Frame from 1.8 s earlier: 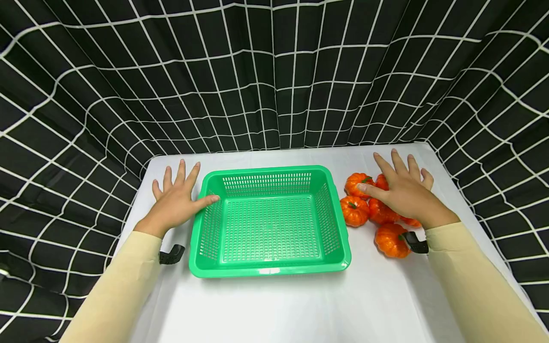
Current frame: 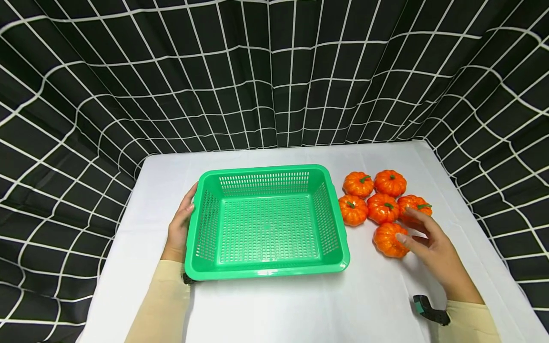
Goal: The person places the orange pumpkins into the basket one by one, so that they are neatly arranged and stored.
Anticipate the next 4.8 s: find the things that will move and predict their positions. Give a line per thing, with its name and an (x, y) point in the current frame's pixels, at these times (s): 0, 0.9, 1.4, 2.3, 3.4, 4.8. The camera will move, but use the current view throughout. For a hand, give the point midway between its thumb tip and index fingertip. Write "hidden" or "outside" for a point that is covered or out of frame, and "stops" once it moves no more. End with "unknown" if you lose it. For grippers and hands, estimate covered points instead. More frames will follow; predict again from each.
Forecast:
small orange pumpkin: (391, 240) (392, 240) (392, 239) (385, 227) (362, 216) (342, 205)
right hand: (407, 222) (396, 236) (396, 236) (388, 225) (368, 214) (344, 204)

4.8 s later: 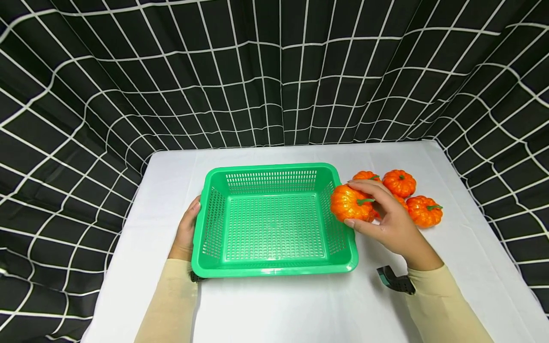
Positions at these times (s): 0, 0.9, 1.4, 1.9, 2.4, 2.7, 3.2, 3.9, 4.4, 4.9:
small orange pumpkin: (352, 205) (322, 204) (321, 201) (304, 200) (288, 197) (280, 196) (267, 195) (250, 192) (235, 191) (227, 190)
right hand: (354, 204) (323, 205) (322, 203) (304, 201) (289, 198) (280, 196) (266, 195) (249, 192) (233, 190) (225, 189)

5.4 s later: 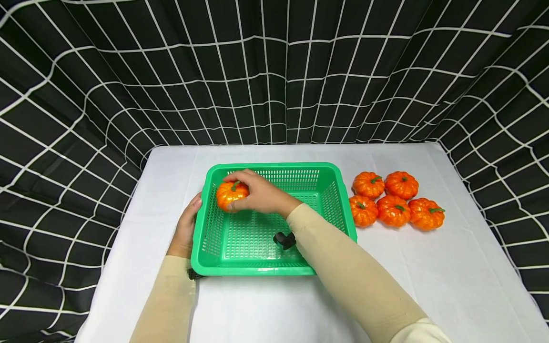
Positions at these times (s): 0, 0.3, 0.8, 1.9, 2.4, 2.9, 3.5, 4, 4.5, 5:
right hand: (231, 195) (233, 200) (234, 205) (236, 200) (241, 190) (243, 183) (247, 176) (250, 172) (255, 166) (259, 164)

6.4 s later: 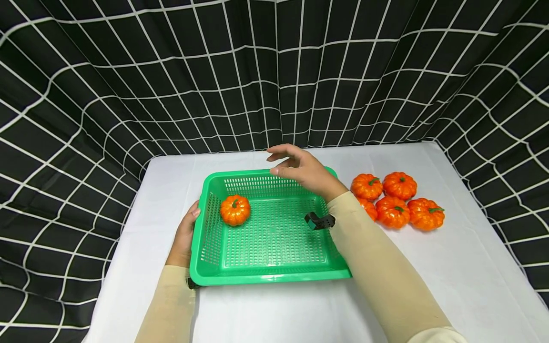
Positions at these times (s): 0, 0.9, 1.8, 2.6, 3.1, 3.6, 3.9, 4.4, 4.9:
right hand: (274, 162) (303, 160) (326, 158) (344, 160) (359, 161) (379, 162) (388, 162) (401, 166) (418, 168)

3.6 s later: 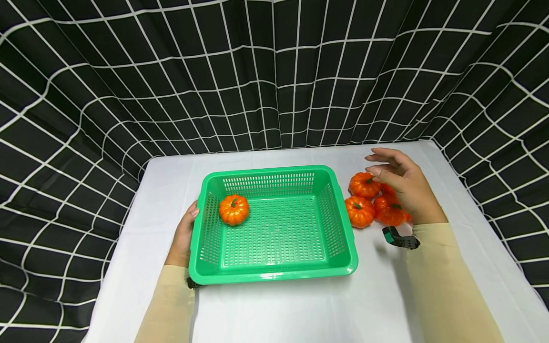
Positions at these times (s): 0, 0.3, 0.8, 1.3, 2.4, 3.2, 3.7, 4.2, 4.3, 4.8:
right hand: (377, 160) (386, 161) (398, 164) (414, 166) (439, 169) (449, 175) (448, 183) (428, 198) stops

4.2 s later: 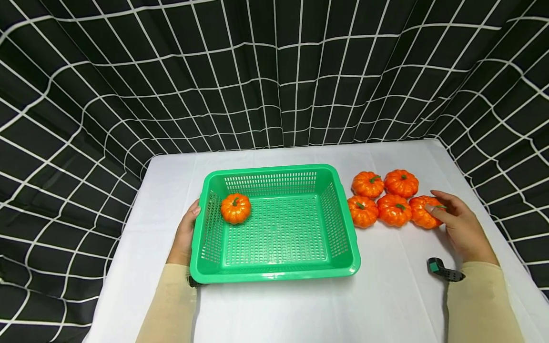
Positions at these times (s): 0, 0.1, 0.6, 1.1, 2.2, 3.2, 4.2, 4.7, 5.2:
small orange pumpkin: (426, 212) (426, 212) (426, 212) (431, 209) (428, 198) (406, 191) (374, 191) (359, 192) (339, 196)
right hand: (433, 198) (432, 199) (436, 199) (443, 197) (436, 186) (415, 179) (382, 179) (365, 181) (345, 186)

